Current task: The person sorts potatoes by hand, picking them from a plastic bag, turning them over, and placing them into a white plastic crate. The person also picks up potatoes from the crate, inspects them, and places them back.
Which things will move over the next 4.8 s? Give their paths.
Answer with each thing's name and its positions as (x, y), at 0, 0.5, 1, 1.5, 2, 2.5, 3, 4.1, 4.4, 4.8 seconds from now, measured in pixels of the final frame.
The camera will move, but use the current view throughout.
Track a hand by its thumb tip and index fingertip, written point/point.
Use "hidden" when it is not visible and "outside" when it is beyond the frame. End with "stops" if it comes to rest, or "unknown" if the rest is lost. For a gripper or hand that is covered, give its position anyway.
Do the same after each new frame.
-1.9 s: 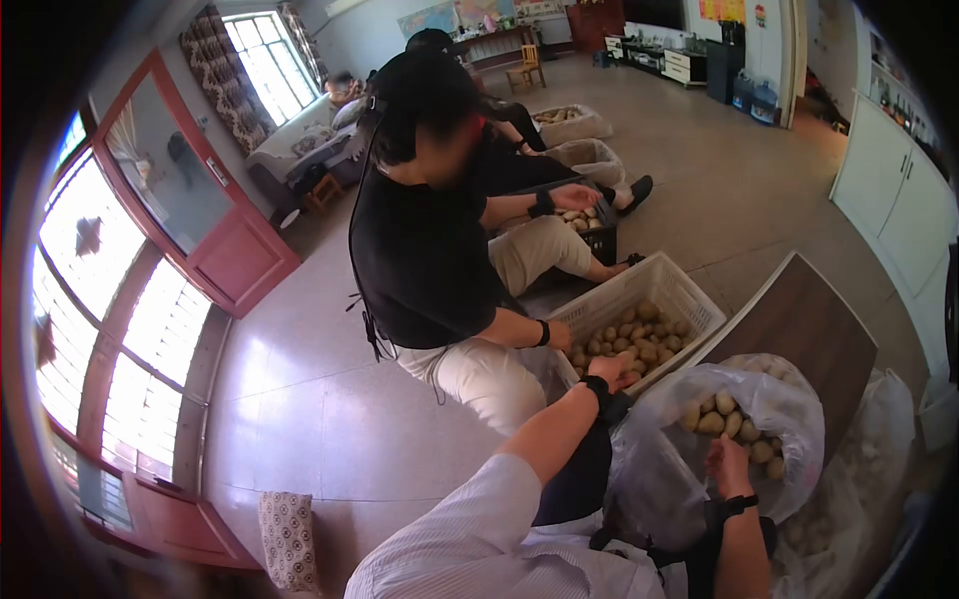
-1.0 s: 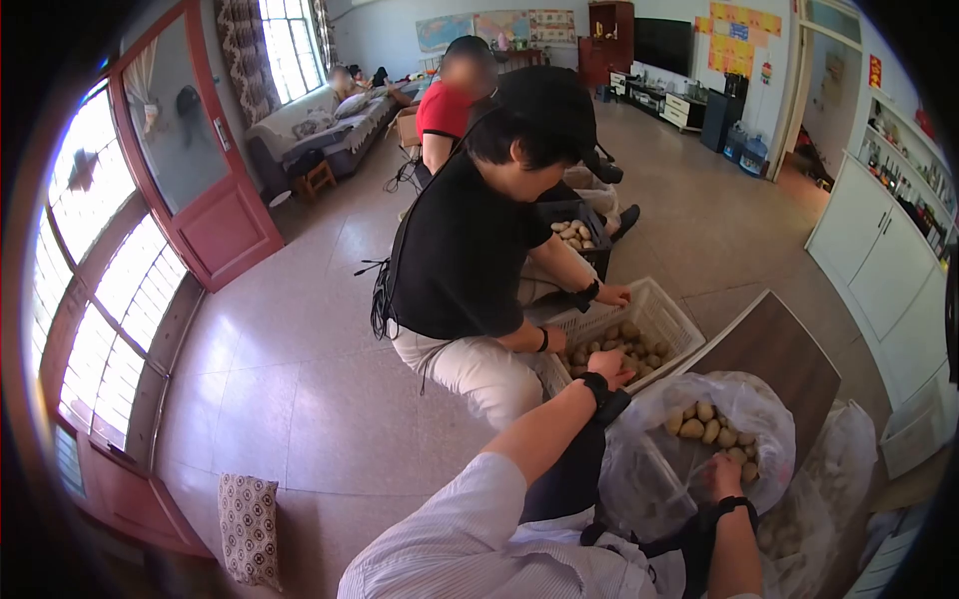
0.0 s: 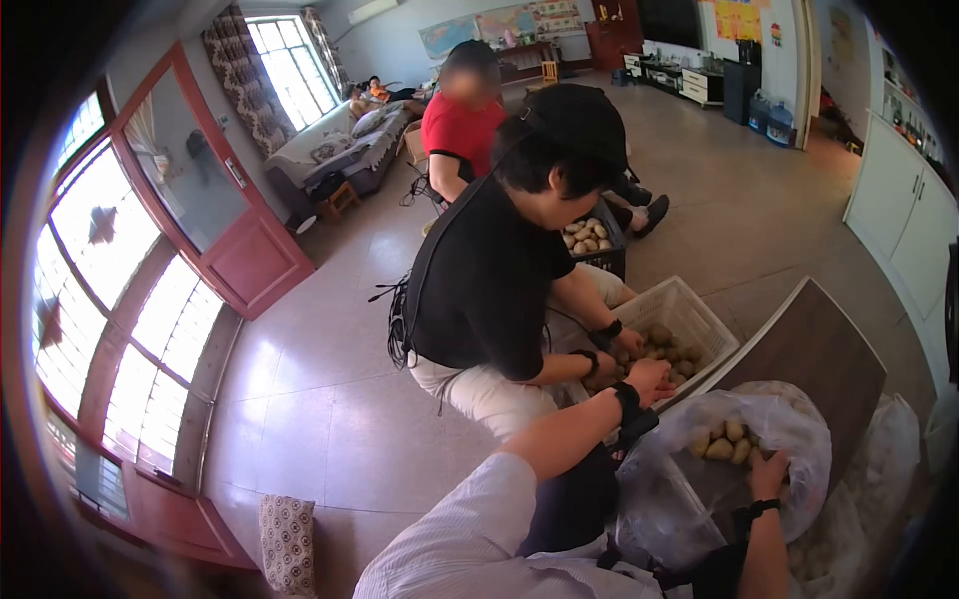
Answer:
oval pale yellow potato: hidden (765, 445) (747, 445) (702, 419) (691, 422) (655, 381) (631, 393) hidden hidden hidden
left hand: (666, 363)/(664, 369) (663, 378)/(661, 382) (661, 371)/(659, 376) (695, 400)/(693, 400) (698, 406)/(700, 410) (658, 384)/(660, 376) (630, 374)/(631, 377) (633, 389)/(632, 383) (635, 366)/(640, 373) (638, 368)/(641, 372)
right hand: (759, 455)/(775, 447) (760, 452)/(774, 444) (744, 451)/(759, 438) (722, 406)/(706, 415) (715, 401)/(698, 424) (740, 438)/(731, 446) (757, 462)/(774, 447) (744, 476)/(760, 458) (738, 481)/(751, 462) (730, 486)/(740, 469)

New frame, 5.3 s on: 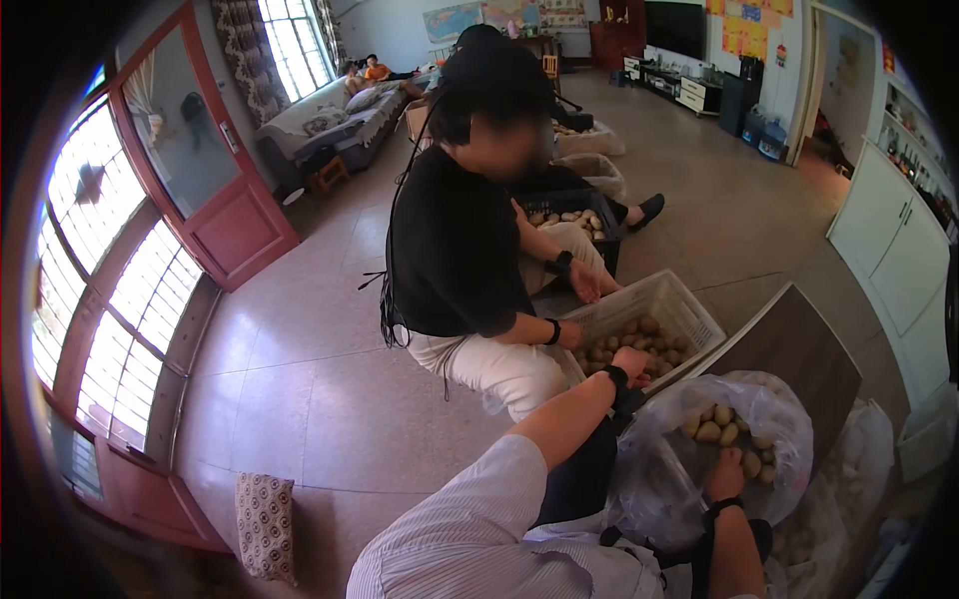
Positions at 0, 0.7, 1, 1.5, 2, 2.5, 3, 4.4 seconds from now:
oval tan potato: hidden (726, 456) (720, 446) (703, 414) (694, 402) (669, 371) (647, 359) (624, 366)
left hand: (647, 355)/(646, 357) (671, 386)/(672, 380) (702, 404)/(697, 403) (702, 420)/(697, 411) (701, 391)/(699, 394) (675, 357)/(670, 363) (649, 346)/(646, 352) (627, 356)/(626, 359)
right hand: (718, 464)/(722, 454) (725, 460)/(729, 452) (729, 445)/(726, 434) (720, 404)/(704, 410) (717, 411)/(712, 414) (760, 441)/(755, 434) (732, 464)/(730, 453) (732, 473)/(740, 465)

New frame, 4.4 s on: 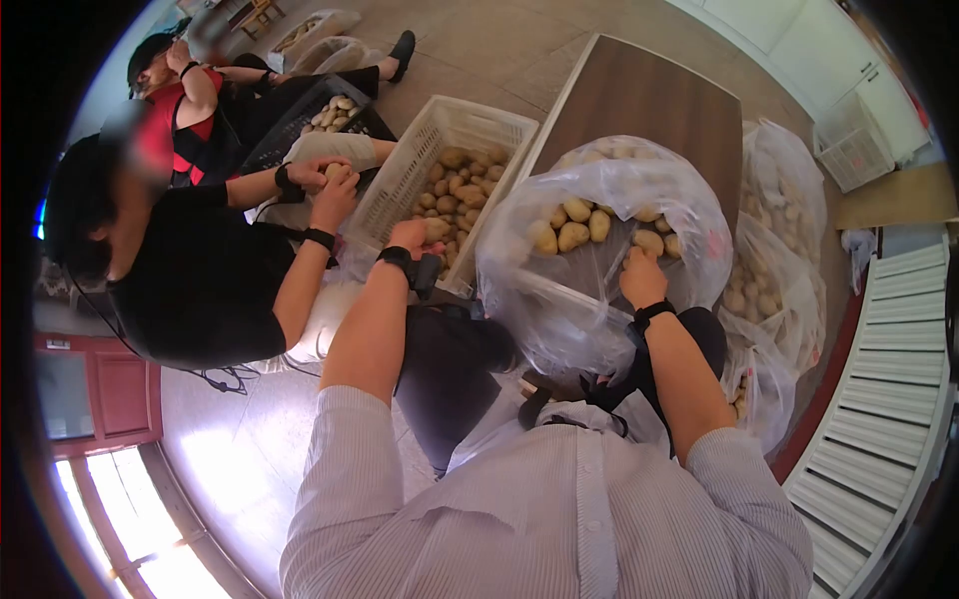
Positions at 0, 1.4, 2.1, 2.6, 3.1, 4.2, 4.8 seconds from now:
small tan potato: (631, 259) (521, 245) (451, 227) hidden hidden hidden hidden
oval pale yellow potato: hidden hidden hidden (626, 248) (600, 252) (456, 208) (435, 224)
left hand: (427, 218)/(431, 220) (527, 231)/(536, 238) (448, 214)/(450, 209) (446, 243)/(433, 237) (478, 206)/(481, 206) (461, 202)/(460, 207) (438, 217)/(443, 226)
right hand: (627, 270)/(633, 255) (529, 229)/(526, 254) (639, 239)/(647, 227) (622, 259)/(636, 240) (606, 244)/(602, 245) (631, 228)/(632, 222) (664, 221)/(673, 225)

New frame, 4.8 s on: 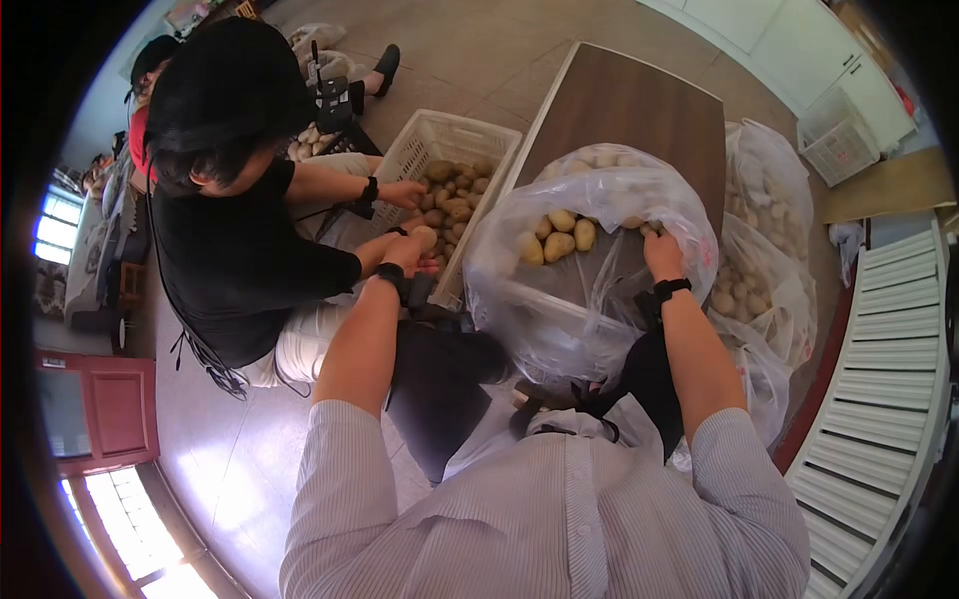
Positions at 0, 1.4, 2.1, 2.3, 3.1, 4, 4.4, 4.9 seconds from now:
oblong pale potato: hidden hidden (671, 240) (673, 238) (607, 248) (522, 259) (449, 232) (434, 250)
left hand: (425, 231)/(431, 240) (427, 235)/(425, 238) (427, 233)/(426, 236) (426, 233)/(426, 236) (448, 227)/(448, 228) (529, 276)/(535, 254) (465, 233)/(458, 226) (440, 249)/(435, 246)
right hand: (649, 226)/(657, 230) (674, 226)/(677, 230) (668, 239)/(681, 245) (660, 228)/(674, 229) (609, 261)/(620, 235) (542, 246)/(529, 281) (598, 225)/(592, 240) (603, 180)/(601, 177)

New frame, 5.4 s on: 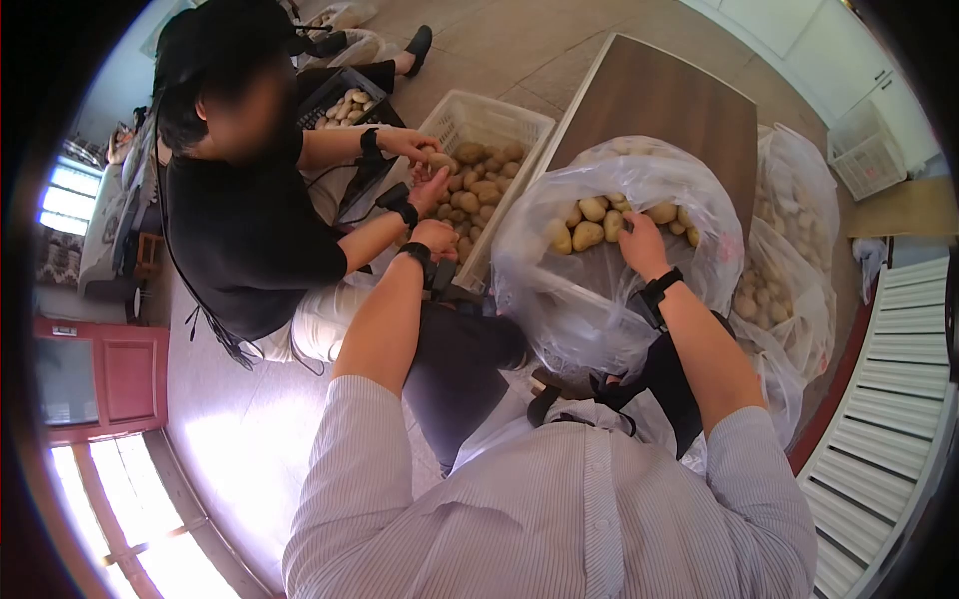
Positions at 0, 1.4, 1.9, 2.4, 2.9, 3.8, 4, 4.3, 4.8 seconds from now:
plump yellow potato: (614, 226) (612, 242) (549, 250) (508, 215) (470, 223) hidden hidden hidden hidden
long yellow potato: hidden hidden hidden hidden (584, 257) (605, 257) (595, 253) (567, 255) (555, 247)
left hand: (455, 248)/(453, 246) (533, 229)/(532, 225) (554, 249)/(556, 238) (511, 206)/(513, 201) (469, 215)/(470, 208) (458, 247)/(450, 243) (462, 224)/(461, 222) (467, 210)/(472, 217) (494, 214)/(495, 210)
right hand: (624, 229)/(627, 213) (615, 242)/(612, 225) (564, 239)/(556, 259) (586, 248)/(576, 230) (596, 269)/(590, 245) (617, 256)/(608, 248) (606, 248)/(596, 242) (579, 251)/(569, 244) (568, 234)/(556, 237)

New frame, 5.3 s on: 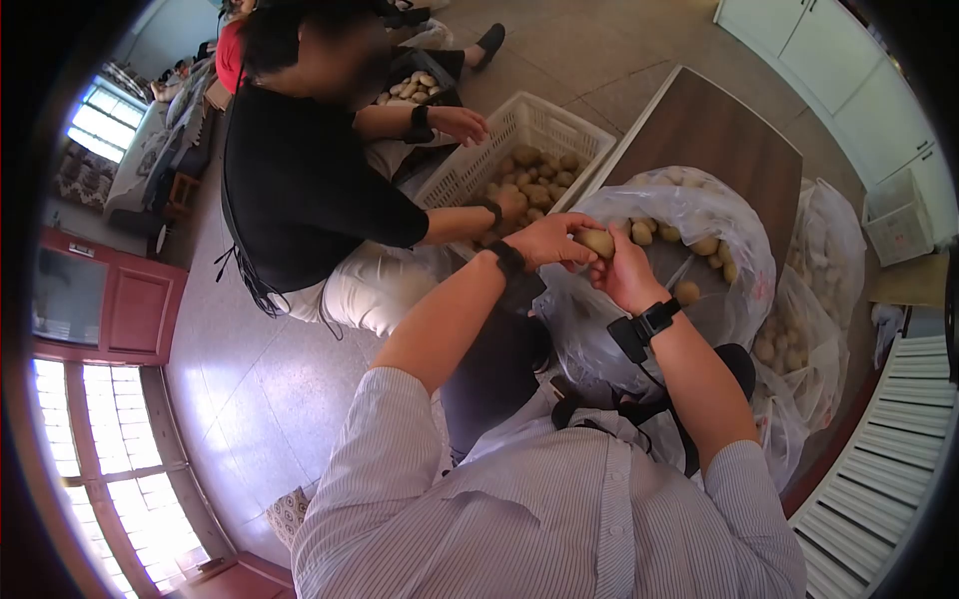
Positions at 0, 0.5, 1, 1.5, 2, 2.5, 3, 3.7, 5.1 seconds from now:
long yellow potato: (595, 241) (538, 208) (513, 215) (513, 234) hidden hidden hidden hidden hidden
round tan potato: (686, 292) (686, 292) (680, 288) (669, 298) (641, 273) (600, 264) (555, 219) (512, 221) hidden
left hand: (595, 256)/(601, 234) (543, 208)/(538, 217) (517, 214)/(511, 223) (502, 218)/(503, 230) (583, 225)/(580, 222) (610, 252)/(612, 249) (563, 209)/(564, 207) (515, 210)/(511, 207) (585, 241)/(587, 232)
right hand: (613, 226)/(591, 243) (660, 267)/(664, 260) (676, 298)/(683, 280) (671, 272)/(670, 273) (652, 255)/(635, 272) (616, 240)/(604, 275) (624, 262)/(627, 251) (612, 259)/(617, 242) (635, 251)/(622, 249)

